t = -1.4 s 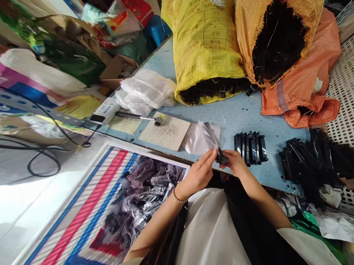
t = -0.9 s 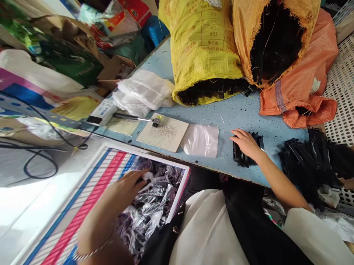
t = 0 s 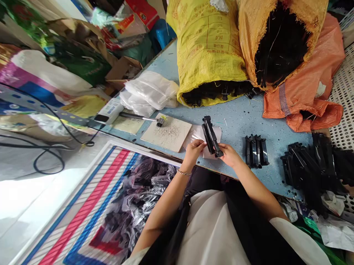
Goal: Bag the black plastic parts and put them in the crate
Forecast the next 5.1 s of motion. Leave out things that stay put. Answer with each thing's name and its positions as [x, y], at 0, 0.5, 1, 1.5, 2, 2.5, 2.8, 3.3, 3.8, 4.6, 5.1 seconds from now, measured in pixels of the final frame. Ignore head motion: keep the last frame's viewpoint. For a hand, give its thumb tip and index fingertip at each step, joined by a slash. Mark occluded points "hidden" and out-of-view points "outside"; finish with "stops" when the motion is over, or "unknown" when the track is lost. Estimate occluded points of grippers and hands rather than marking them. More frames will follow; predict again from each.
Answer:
bunch of black plastic parts: [211, 137] [233, 146] [211, 147] [145, 183] hidden hidden hidden hidden hidden hidden hidden
bunch of black plastic parts: [251, 151] [251, 151] [251, 151] [250, 152] [243, 154] [229, 135] [219, 127] [219, 155] [209, 146] hidden hidden
bunch of black plastic parts: [262, 151] [262, 151] [262, 151] [262, 151] [262, 151] [262, 151] [262, 151] [262, 151] [262, 151] [258, 151] [230, 130]
small clear plastic bag: [201, 141] [206, 142] [208, 143] [149, 176] hidden hidden hidden hidden hidden hidden hidden
small clear plastic bag: hidden hidden [201, 141] [201, 141] [203, 139] [204, 141] [202, 141] [206, 138] [207, 143] hidden hidden
left hand: [206, 143]/[204, 146] [196, 147]/[204, 141] [204, 163]/[216, 148] [152, 187]/[154, 183] [215, 147]/[212, 146] [211, 144]/[208, 146] [208, 144]/[207, 144] [198, 144]/[204, 132] [216, 174]/[223, 163] [217, 145]/[216, 146] [212, 144]/[209, 145]
right hand: [215, 146]/[213, 147] [231, 158]/[227, 160] [213, 154]/[213, 159] [250, 149]/[248, 147] [249, 162]/[250, 159] [232, 145]/[231, 145] [221, 137]/[221, 137] [227, 159]/[221, 162] [214, 166]/[212, 162] [261, 157]/[261, 156] [232, 139]/[232, 141]

